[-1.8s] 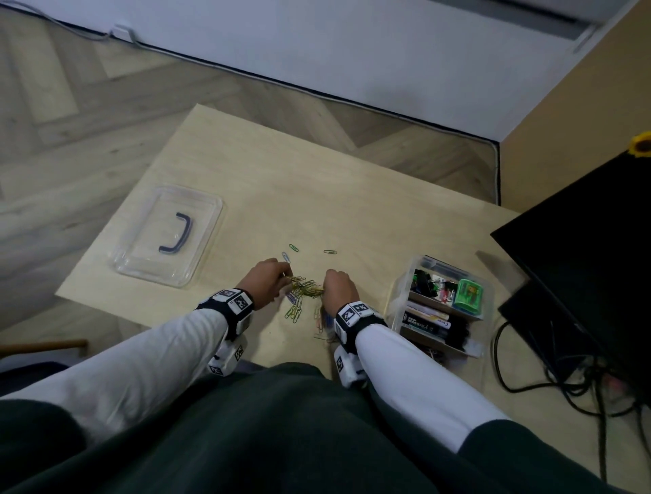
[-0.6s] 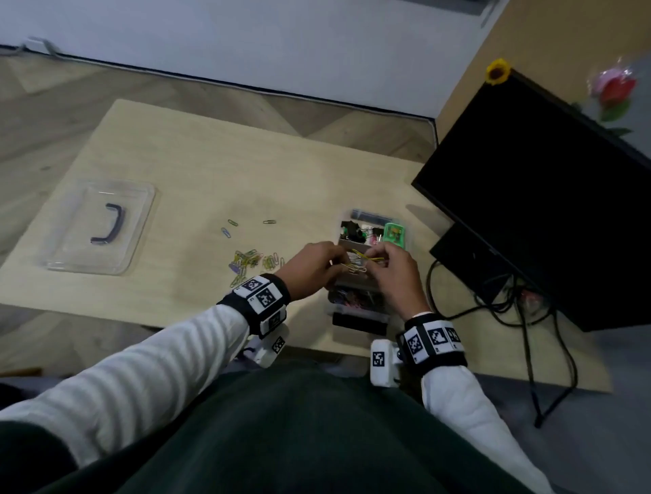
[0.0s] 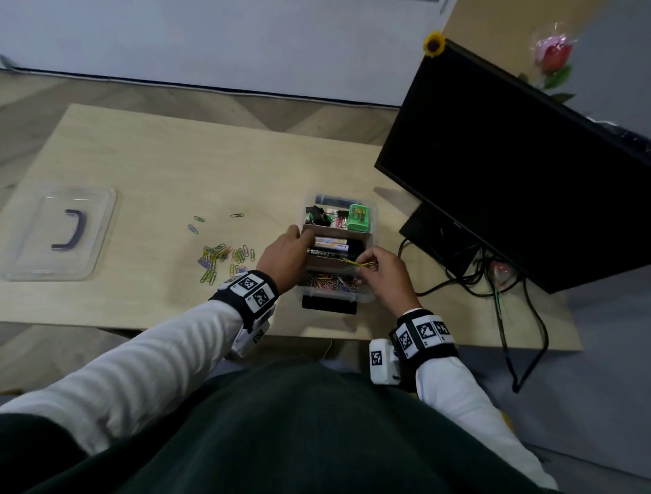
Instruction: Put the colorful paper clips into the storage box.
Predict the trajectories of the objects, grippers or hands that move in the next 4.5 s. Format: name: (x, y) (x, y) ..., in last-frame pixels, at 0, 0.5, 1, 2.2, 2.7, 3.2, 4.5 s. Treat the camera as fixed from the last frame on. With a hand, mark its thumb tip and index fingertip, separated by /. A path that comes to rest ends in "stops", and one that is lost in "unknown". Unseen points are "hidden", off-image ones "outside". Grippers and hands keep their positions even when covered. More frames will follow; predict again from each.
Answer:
bunch of colorful paper clips: (354, 264) (248, 284) (248, 284) (248, 284) (246, 283) (253, 284) (229, 272)
left hand: (303, 258)/(308, 245) (299, 260)/(302, 246) (252, 250)/(252, 241) (206, 233)/(199, 203) (209, 263)/(219, 237) (219, 267)/(223, 237) (201, 258)/(203, 255)
right hand: (359, 270)/(358, 264) (347, 268)/(344, 263) (277, 245)/(275, 243) (234, 228)/(236, 228) (238, 259)/(233, 238) (259, 271)/(265, 257) (233, 262)/(231, 245)

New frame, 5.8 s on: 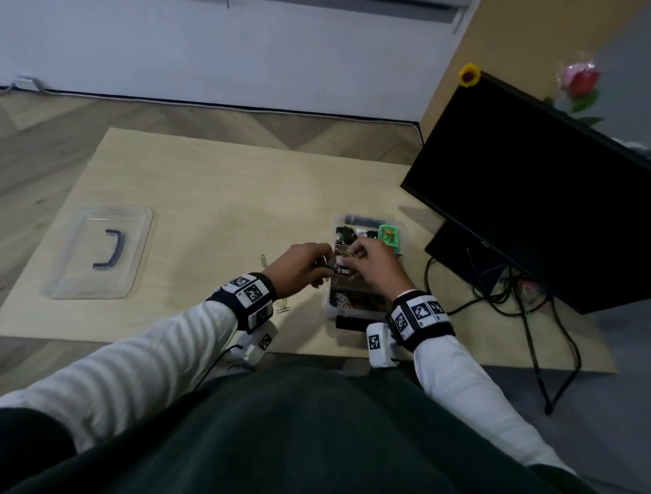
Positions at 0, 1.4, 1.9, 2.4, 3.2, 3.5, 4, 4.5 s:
bunch of colorful paper clips: (342, 262) (353, 301) (353, 301) (263, 282) (266, 281) (256, 278) (263, 274) (287, 253)
left hand: (331, 272)/(329, 270) (328, 264)/(332, 263) (225, 305)/(226, 275) (250, 287)/(251, 267) (253, 276)/(252, 275) (242, 280)/(241, 276) (239, 270)/(236, 269) (263, 264)/(258, 263)
right hand: (342, 261)/(348, 258) (353, 273)/(355, 270) (282, 283)/(277, 270) (284, 297)/(286, 278) (260, 301)/(278, 269) (273, 281)/(271, 269) (285, 265)/(281, 265) (298, 250)/(298, 247)

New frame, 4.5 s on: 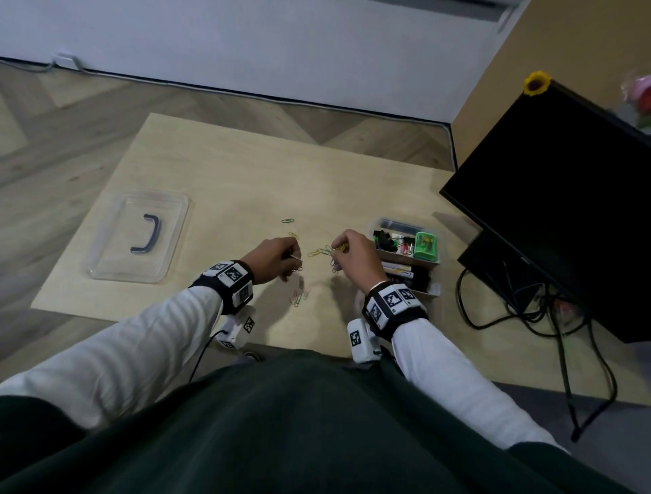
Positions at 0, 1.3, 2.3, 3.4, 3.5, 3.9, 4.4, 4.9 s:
bunch of colorful paper clips: (322, 254) (418, 287) (300, 287) hidden hidden (297, 284) (300, 283) (292, 280)
left hand: (298, 262)/(294, 261) (376, 276)/(383, 262) (299, 265)/(297, 254) (244, 268)/(251, 254) (245, 271)/(251, 258) (295, 313)/(285, 277) (288, 277)/(285, 274) (260, 275)/(262, 272)
right hand: (335, 251)/(335, 249) (417, 296)/(418, 292) (333, 256)/(335, 256) (283, 242)/(289, 234) (283, 258)/(290, 245) (309, 282)/(307, 269) (317, 295)/(316, 281) (306, 290)/(303, 271)

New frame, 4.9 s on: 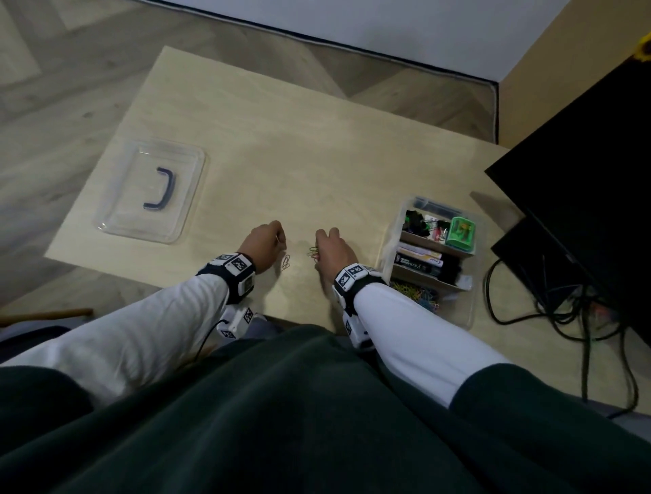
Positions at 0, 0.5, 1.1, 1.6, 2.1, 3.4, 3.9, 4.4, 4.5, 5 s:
bunch of colorful paper clips: (310, 254) (314, 251) (316, 229) (328, 229) (384, 224) hidden (417, 296) stops
left hand: (277, 246)/(280, 243) (271, 257)/(273, 254) (277, 263)/(278, 258) (283, 247)/(281, 250) (381, 237)/(373, 239) (321, 228)/(320, 225) (299, 241)/(286, 229) (293, 239)/(294, 236) (294, 240)/(294, 239) (269, 236)/(271, 237)
right hand: (323, 266)/(322, 245) (328, 253)/(325, 246) (315, 238)/(318, 234) (329, 237)/(328, 238) (388, 229)/(388, 231) (362, 246)/(357, 245) (327, 257)/(326, 247) (335, 264)/(331, 259) (334, 267)/(330, 261) (337, 257)/(334, 255)

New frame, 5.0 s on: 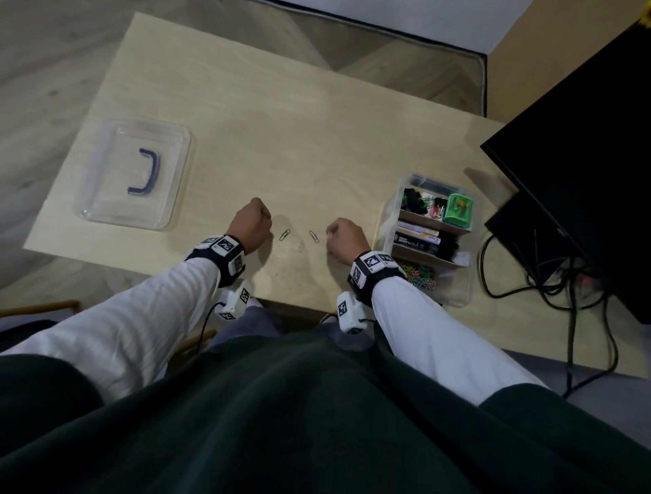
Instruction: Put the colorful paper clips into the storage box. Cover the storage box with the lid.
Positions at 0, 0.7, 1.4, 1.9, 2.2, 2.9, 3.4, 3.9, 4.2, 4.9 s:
left hand: (264, 219)/(266, 220) (288, 229)/(278, 224) (290, 237)/(286, 235) (303, 242)/(295, 237) (299, 239)/(294, 237) (433, 254)/(430, 251) (429, 241)/(436, 240) (405, 224)/(390, 218) (395, 228)/(380, 221) (324, 171)/(335, 166)
right hand: (334, 239)/(330, 237) (316, 230)/(325, 234) (325, 244)/(330, 234) (336, 236)/(329, 225) (346, 225)/(337, 217) (461, 239)/(442, 242) (441, 251)/(432, 259) (485, 223)/(484, 223) (468, 221)/(480, 214) (389, 194)/(390, 183)

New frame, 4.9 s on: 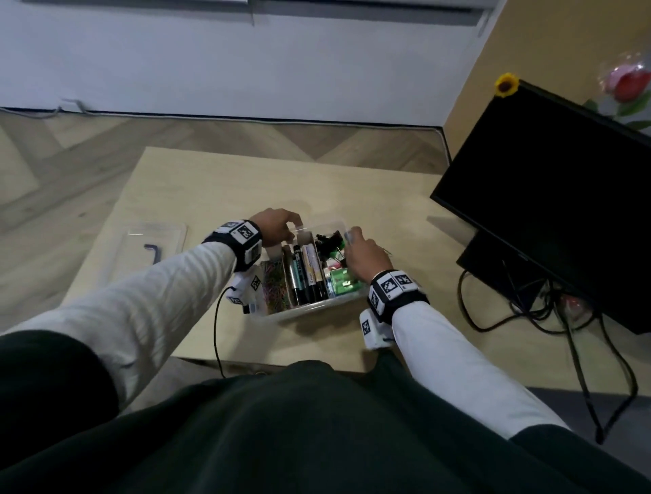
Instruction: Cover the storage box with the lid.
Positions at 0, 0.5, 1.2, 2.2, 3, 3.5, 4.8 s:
single green paper clip: hidden (382, 248) (382, 248) (359, 230) (313, 225) hidden hidden
left hand: (292, 237)/(302, 231) (291, 233)/(300, 230) (288, 231)/(300, 228) (277, 229)/(284, 228) (284, 228)/(293, 228) (283, 218)/(288, 219) (185, 257)/(179, 247)
right hand: (351, 246)/(352, 237) (341, 266)/(345, 257) (390, 255)/(391, 251) (365, 238)/(366, 237) (318, 231)/(314, 222) (267, 278)/(272, 278) (241, 282)/(251, 281)

